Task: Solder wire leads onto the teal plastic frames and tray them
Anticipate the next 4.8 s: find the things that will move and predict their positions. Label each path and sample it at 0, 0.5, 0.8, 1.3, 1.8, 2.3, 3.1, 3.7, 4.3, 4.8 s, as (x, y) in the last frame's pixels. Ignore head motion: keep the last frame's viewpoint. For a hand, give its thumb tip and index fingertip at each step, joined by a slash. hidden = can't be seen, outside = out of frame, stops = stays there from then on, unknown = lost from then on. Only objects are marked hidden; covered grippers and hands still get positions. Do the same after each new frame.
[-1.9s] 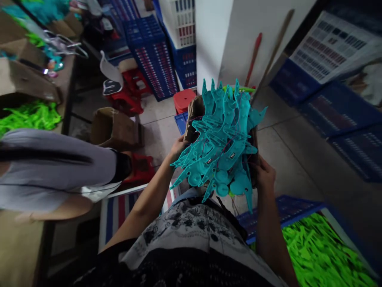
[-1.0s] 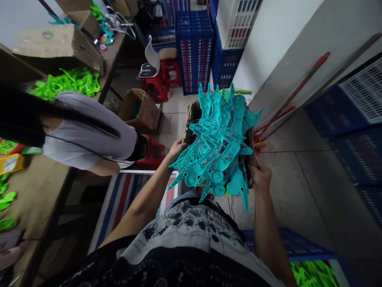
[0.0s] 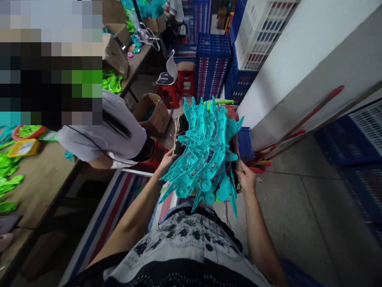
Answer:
cardboard box of teal plastic frames: (207, 151) (209, 153) (210, 153) (210, 152) (216, 156) (220, 157) (307, 207) outside outside (363, 100)
left hand: (180, 156)/(180, 148) (183, 155)/(183, 148) (183, 155)/(184, 147) (184, 153)/(185, 145) (191, 153)/(193, 147) (193, 154)/(194, 144) (280, 180)/(279, 173) (367, 185)/(356, 181) (375, 133)/(359, 132) (343, 95)/(333, 96)
right hand: (236, 169)/(238, 158) (238, 170)/(240, 159) (239, 168)/(241, 158) (239, 168)/(242, 158) (247, 173)/(250, 164) (249, 177)/(252, 167) (343, 264)/(346, 255) outside outside outside

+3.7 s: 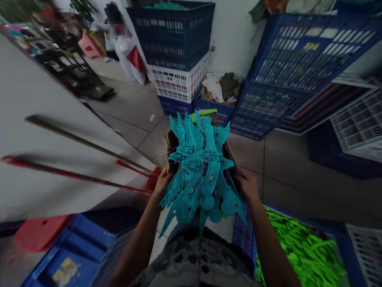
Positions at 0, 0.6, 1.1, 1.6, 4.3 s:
cardboard box of teal plastic frames: (200, 167) (166, 115) (135, 97) (126, 86) outside
left hand: (175, 174)/(175, 169) (151, 121)/(151, 123) (120, 104)/(119, 107) (110, 93)/(109, 94) outside
right hand: (235, 176)/(233, 165) (189, 109)/(188, 106) (149, 86)/(148, 86) (136, 77)/(136, 79) outside

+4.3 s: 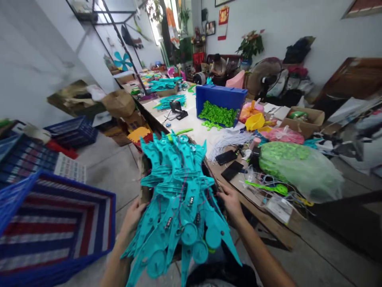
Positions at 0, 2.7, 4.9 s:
cardboard box of teal plastic frames: (176, 199) (235, 91) hidden
orange foam mat: (138, 134) hidden (135, 142)
right hand: (216, 192)/(213, 180) (260, 73)/(265, 80) (150, 143)/(152, 144)

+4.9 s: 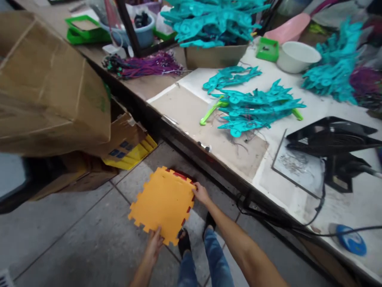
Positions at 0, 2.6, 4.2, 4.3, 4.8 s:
orange foam mat: (162, 205) (215, 169) hidden hidden hidden
left hand: (162, 222)/(162, 225) (195, 165)/(173, 174) (240, 108)/(242, 99) (240, 106)/(242, 98) (240, 102)/(241, 95)
right hand: (190, 188)/(191, 185) (229, 215)/(233, 227) (247, 126)/(259, 120) (246, 123)/(257, 118) (265, 120)/(266, 118)

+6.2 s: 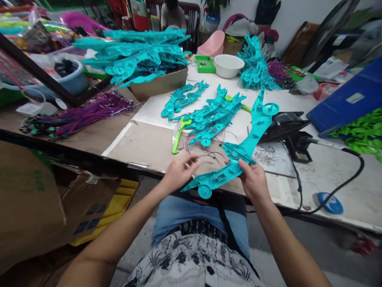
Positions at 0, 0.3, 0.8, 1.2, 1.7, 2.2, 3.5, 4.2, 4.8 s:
teal plastic frame: (240, 155) (240, 155) (235, 157) (233, 155) (230, 157) (227, 153) stops
red and purple wire lead: (202, 155) (205, 157) (174, 145) (160, 135) (160, 151) stops
lime green plastic piece: (178, 136) (178, 136) (178, 136) (178, 136) (181, 127) (181, 115) (178, 120) stops
black square fan: (285, 125) (285, 125) (285, 125) (285, 125) (285, 125) (285, 125) (285, 125) (285, 125) (277, 125)
soldering iron: (321, 143) (321, 143) (321, 143) (321, 143) (321, 143) (321, 143) (321, 143) (321, 143) (331, 141)
black soldering iron stand: (300, 147) (300, 147) (300, 147) (300, 147) (300, 147) (300, 147) (300, 147) (300, 147) (292, 142)
left hand: (199, 165)/(201, 159) (199, 164)/(202, 161) (164, 132)/(164, 132) (143, 134)/(142, 135) (187, 151)/(179, 129) (177, 124)/(178, 114) (248, 205)/(256, 206) (232, 184)/(236, 180) (274, 128)/(269, 111)
right hand: (237, 158)/(233, 157) (239, 157)/(234, 159) (234, 157)/(230, 159) (231, 154)/(230, 156) (229, 158)/(229, 158) (225, 155)/(228, 153) (301, 227)/(287, 222) (309, 142)/(309, 142) (289, 145)/(299, 142)

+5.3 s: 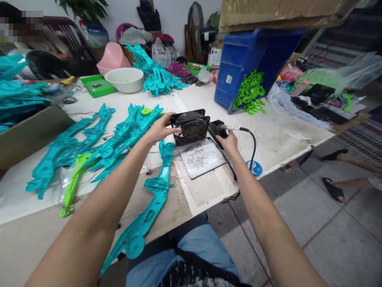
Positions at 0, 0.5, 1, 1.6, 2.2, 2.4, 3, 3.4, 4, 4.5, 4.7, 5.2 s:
teal plastic frame: (159, 187) (159, 187) (159, 187) (159, 187) (159, 187) (160, 187) (162, 187) (161, 188) (161, 188) (156, 194) stops
red and purple wire lead: (48, 261) (48, 261) (48, 261) (48, 261) (48, 261) (48, 261) (48, 261) (48, 261) (48, 261) (27, 286) (47, 257) (23, 261)
soldering iron: (230, 128) (232, 128) (274, 154) (270, 175) (242, 188) (225, 196) (170, 252) (170, 251) (161, 260) (160, 265) (168, 262) (196, 253)
left hand: (182, 130)/(179, 115) (190, 125)/(191, 118) (242, 127)/(244, 135) (229, 141)/(235, 149) (111, 235)/(117, 220) (147, 218)/(150, 204) (153, 210)/(155, 211) (152, 211)/(153, 212) (146, 219)/(149, 217) (69, 234)/(83, 227) (30, 253)/(42, 245) (6, 265)/outside
right hand: (217, 135)/(226, 127) (223, 124)/(222, 125) (252, 140)/(244, 145) (253, 158)/(247, 161) (239, 170)/(241, 174) (226, 174)/(225, 172) (178, 224)/(172, 225) (180, 221)/(174, 222) (173, 228)/(168, 228) (180, 224)/(175, 224) unknown

